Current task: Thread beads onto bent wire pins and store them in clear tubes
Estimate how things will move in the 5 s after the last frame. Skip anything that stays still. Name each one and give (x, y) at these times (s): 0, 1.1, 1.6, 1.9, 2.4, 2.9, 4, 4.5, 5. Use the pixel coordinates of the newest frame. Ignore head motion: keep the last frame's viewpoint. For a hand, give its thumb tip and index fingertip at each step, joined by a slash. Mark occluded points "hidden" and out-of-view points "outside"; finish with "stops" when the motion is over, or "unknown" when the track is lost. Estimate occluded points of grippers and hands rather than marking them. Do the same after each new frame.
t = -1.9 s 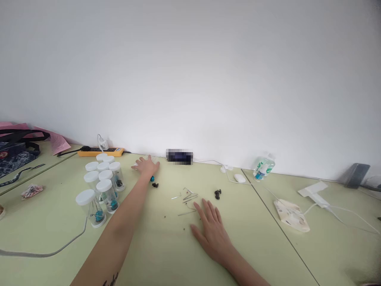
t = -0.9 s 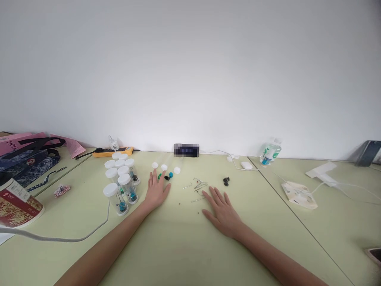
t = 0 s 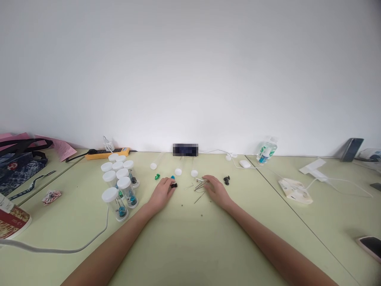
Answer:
black plastic bead body: (174, 185) (176, 188) (180, 195) (181, 196) (182, 197) (181, 198) (173, 188) hidden hidden
bent wire pin: (200, 186) (201, 185) (196, 191) (194, 192) (195, 193) (190, 196) (176, 174) (183, 180) (183, 183)
small metal hex key: (190, 187) (190, 187) (190, 187) (190, 187) (190, 187) (190, 187) hidden (195, 195) (186, 207)
left hand: (173, 188)/(176, 184) (178, 191)/(180, 188) (185, 198)/(185, 194) (186, 199)/(186, 195) (187, 201)/(186, 196) (187, 203)/(186, 198) (176, 181)/(175, 186) (180, 188)/(178, 192) (181, 191)/(178, 195)
right hand: (206, 185)/(202, 178) (206, 185)/(206, 187) (203, 188)/(203, 191) (200, 189)/(201, 192) (201, 189)/(201, 192) (197, 192)/(197, 196) (185, 186)/(185, 188) (199, 195)/(199, 200) (191, 209)/(191, 216)

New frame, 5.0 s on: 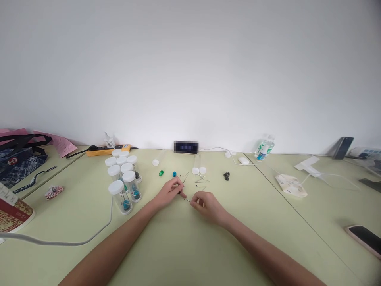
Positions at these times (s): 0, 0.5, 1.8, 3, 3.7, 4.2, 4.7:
right hand: (194, 202)/(194, 208) (193, 203)/(188, 207) (193, 200)/(188, 203) (195, 202)/(190, 205) (195, 201)/(189, 202) (199, 203)/(189, 202) (203, 197)/(193, 196)

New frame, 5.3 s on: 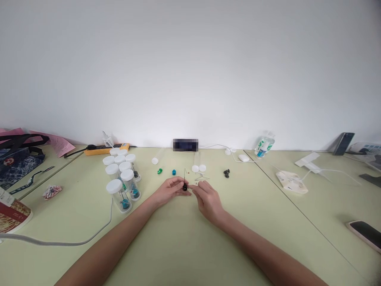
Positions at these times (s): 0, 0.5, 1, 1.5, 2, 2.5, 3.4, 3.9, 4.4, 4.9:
left hand: (183, 182)/(188, 184) (188, 193)/(188, 188) stops

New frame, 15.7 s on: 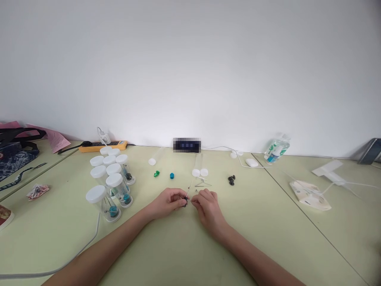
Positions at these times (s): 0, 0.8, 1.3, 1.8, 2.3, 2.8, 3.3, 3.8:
black plastic bead body: (185, 201) (180, 200) (178, 197) (181, 194) (182, 191) (185, 198) (187, 205) (186, 209)
bent wire pin: (188, 191) (184, 190) (176, 186) (175, 184) (172, 187) (174, 195) (176, 198) (175, 200)
small metal hex key: (192, 200) (188, 200) (186, 208) (188, 209) (188, 209) (188, 209) hidden hidden
black plastic knob bead: (232, 183) (232, 183) (232, 183) (233, 184) (226, 188) (212, 198) (194, 210) (193, 214)
left hand: (187, 201)/(189, 202) (184, 198)/(185, 197) (180, 193)/(181, 193) (179, 191)/(182, 190) (180, 191)/(181, 187) (182, 200)/(183, 194) (184, 206)/(187, 202) (184, 211)/(186, 206)
right hand: (197, 199)/(193, 205) (195, 197)/(192, 201) (193, 203)/(190, 207) (236, 182)/(238, 181) (227, 181)/(227, 182) (187, 228)/(190, 230) (193, 215)/(192, 211) (190, 221)/(192, 215)

